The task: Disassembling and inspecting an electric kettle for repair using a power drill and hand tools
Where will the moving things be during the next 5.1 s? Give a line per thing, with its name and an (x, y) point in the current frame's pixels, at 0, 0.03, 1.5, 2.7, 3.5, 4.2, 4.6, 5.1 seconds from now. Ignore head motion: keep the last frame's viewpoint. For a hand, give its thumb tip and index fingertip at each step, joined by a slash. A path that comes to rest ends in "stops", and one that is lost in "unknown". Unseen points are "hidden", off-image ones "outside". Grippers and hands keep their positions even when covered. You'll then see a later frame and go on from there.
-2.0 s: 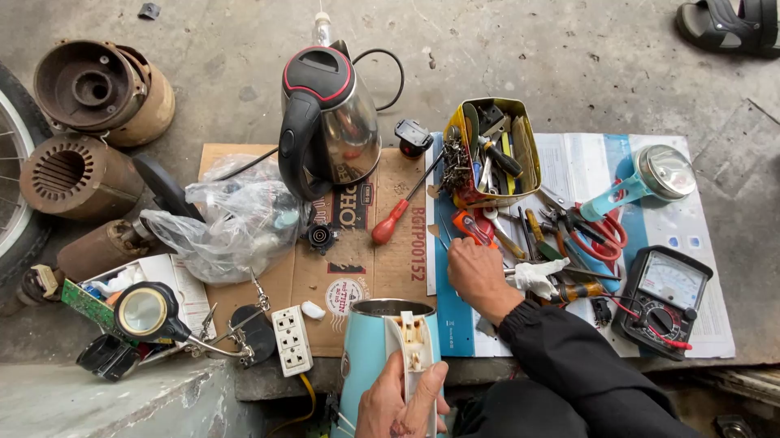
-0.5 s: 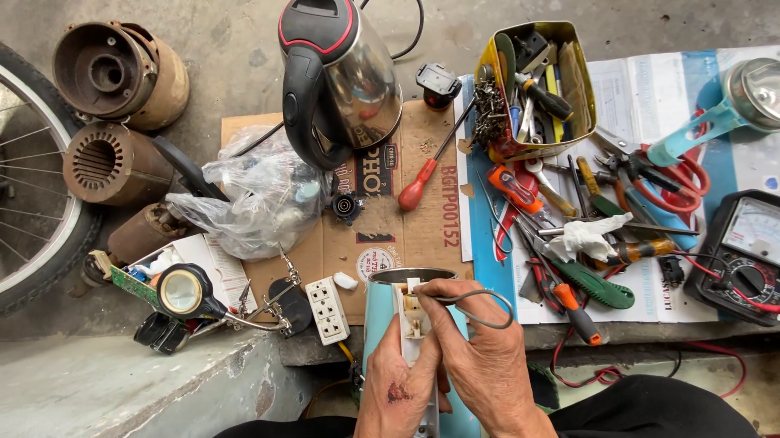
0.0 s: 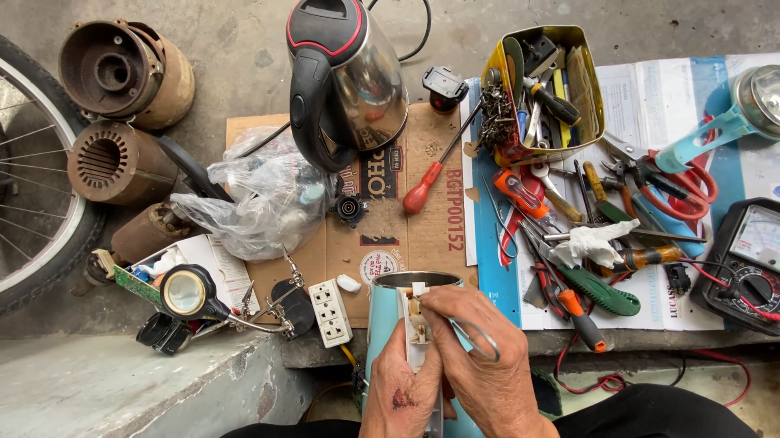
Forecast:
metal pick with loop handle: (461, 326) (460, 328) (484, 321) (488, 297) (466, 323) (494, 307) (484, 307) (473, 296)
right hand: (425, 311)/(426, 303) (425, 311)/(424, 306) (440, 309)/(433, 294) (435, 296)/(430, 288) (419, 309)/(411, 295) (455, 300)/(452, 295) (455, 302)/(450, 293) (447, 300)/(442, 286)

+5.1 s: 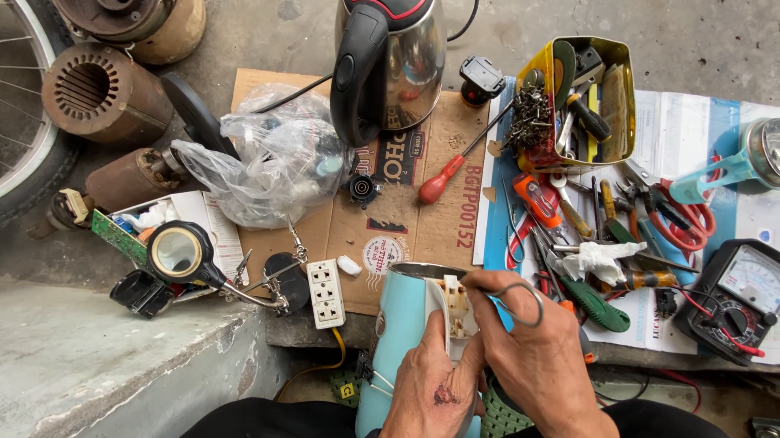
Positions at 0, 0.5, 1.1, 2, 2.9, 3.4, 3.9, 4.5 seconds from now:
light blue electric kettle: (420, 347) (421, 350) (420, 348) (420, 350) (421, 332) (421, 306) (421, 282) (427, 371)
metal pick with loop handle: (502, 296) (530, 283) (516, 296) (523, 305) (482, 312) hidden hidden (577, 334)
left hand: (484, 330)/(472, 333) (488, 334)/(474, 335) (487, 330)/(473, 338) (485, 329)/(475, 333) (461, 356)/(457, 323) unknown
right hand: (474, 296)/(471, 282) (488, 288)/(485, 281) (483, 300)/(478, 295) (481, 298)/(477, 295) (465, 301)/(458, 284) (452, 276)/(450, 258) (467, 276)/(464, 239) (532, 305)/(529, 291)

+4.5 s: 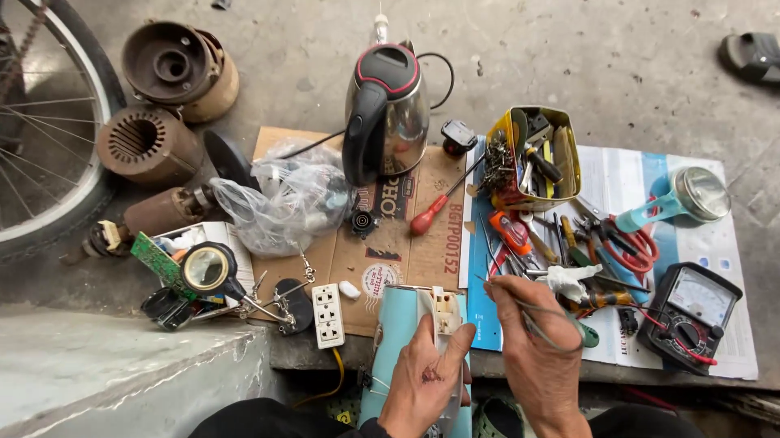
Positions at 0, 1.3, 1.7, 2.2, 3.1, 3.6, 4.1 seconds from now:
metal pick with loop handle: (526, 311) (495, 316) (478, 319) (482, 313) (516, 312) (497, 309) (494, 310)
right hand: (494, 292)/(491, 282) (470, 313)/(462, 299) (458, 308)/(453, 295) (456, 301)/(450, 292) (479, 297)/(477, 289) (468, 301)/(467, 293) (467, 303)/(464, 295)

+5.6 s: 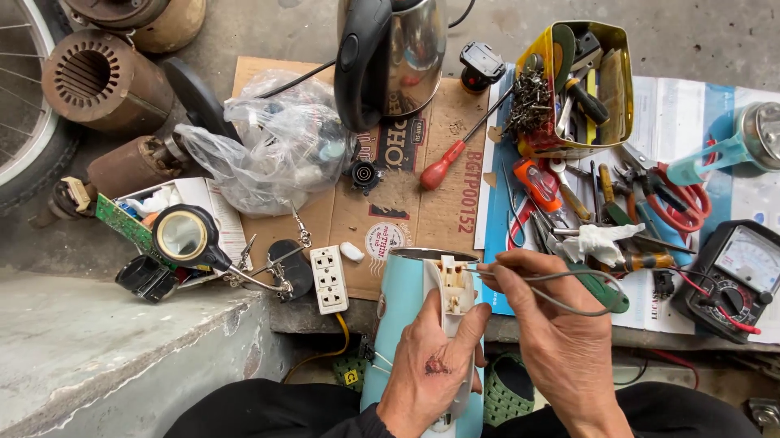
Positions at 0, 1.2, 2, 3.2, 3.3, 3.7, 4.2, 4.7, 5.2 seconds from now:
light blue electric kettle: (424, 337) (418, 331) (418, 335) (415, 341) (415, 340) (419, 338) (429, 327) (434, 324) (428, 326)
metal pick with loop handle: (539, 281) (503, 277) (524, 271) (494, 265) (495, 266) (504, 272) (489, 288) (481, 294) (480, 326)
left hand: (484, 304)/(474, 310) (482, 302)/(470, 313) (478, 303)/(469, 313) (476, 307)/(466, 320) (476, 305)/(466, 320) (476, 306)/(467, 317) (473, 300)/(465, 313) (469, 302)/(463, 297) (465, 303)/(463, 308)
right hand: (496, 276)/(497, 264) (475, 275)/(474, 263) (489, 266)/(485, 261) (468, 269)/(466, 259) (469, 271)/(466, 260) (475, 272)/(470, 264) (456, 279)/(449, 272) (446, 281)/(444, 274) (460, 295)/(447, 276)

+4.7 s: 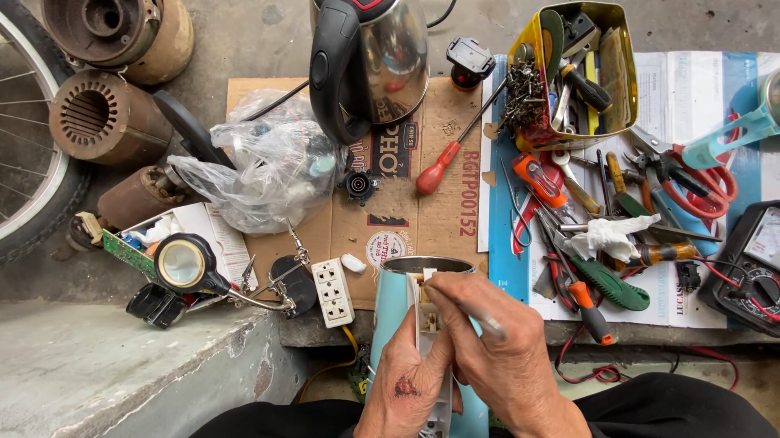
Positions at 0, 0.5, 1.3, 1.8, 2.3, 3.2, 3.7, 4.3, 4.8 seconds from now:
light blue electric kettle: (427, 341) (421, 343) (424, 341) (423, 345) (423, 346) (419, 352) stops
metal pick with loop handle: (469, 310) (464, 347) (468, 304) (485, 294) (473, 300) (427, 276) (439, 293) (435, 286) (443, 252)
left hand: (458, 319)/(459, 309) (455, 319)/(459, 320) (455, 320)/(460, 315) (449, 321)/(456, 316) (451, 318)/(455, 323) (449, 322)/(453, 327) (447, 319)/(452, 330) (451, 321)/(452, 325) (449, 324)/(455, 319)
right hand: (432, 297)/(430, 291) (446, 313)/(432, 294) (436, 294)/(431, 282) (446, 285)/(434, 275) (437, 293)/(428, 285) (414, 282)/(414, 269) (417, 291)/(414, 284) (413, 288)/(414, 271) (422, 257)/(420, 271)

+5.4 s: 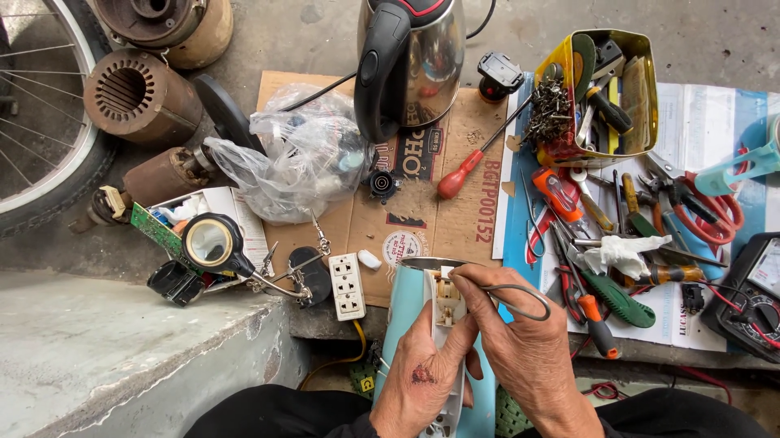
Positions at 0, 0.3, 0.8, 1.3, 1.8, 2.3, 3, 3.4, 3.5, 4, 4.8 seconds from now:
light blue electric kettle: (439, 343) (438, 344) (436, 344) (444, 356) (458, 395) (465, 403) (458, 417) (457, 408) (460, 407) (455, 404) (454, 355)
metal pick with loop handle: (497, 292) (492, 292) (448, 307) (442, 334) (506, 290) (545, 263) stops
orange and black screwdriver: (592, 314) (592, 314) (592, 314) (592, 314) (592, 314) (587, 301) outside outside outside outside outside
left hand: (477, 309)/(476, 317) (477, 308)/(476, 317) (479, 328)/(471, 327) (465, 359)/(469, 314) (499, 335)/(486, 316) (505, 353)/(493, 331) (515, 395)/(503, 392) (525, 400)/(513, 386) (525, 401)/(513, 388) (522, 395)/(511, 393) (515, 368)/(498, 353)
right hand: (462, 286)/(457, 280) (459, 287)/(453, 281) (452, 302)/(437, 283) (464, 332)/(449, 306) (621, 304)/(603, 313) (577, 322)/(591, 300) outside outside outside outside (577, 429)/outside

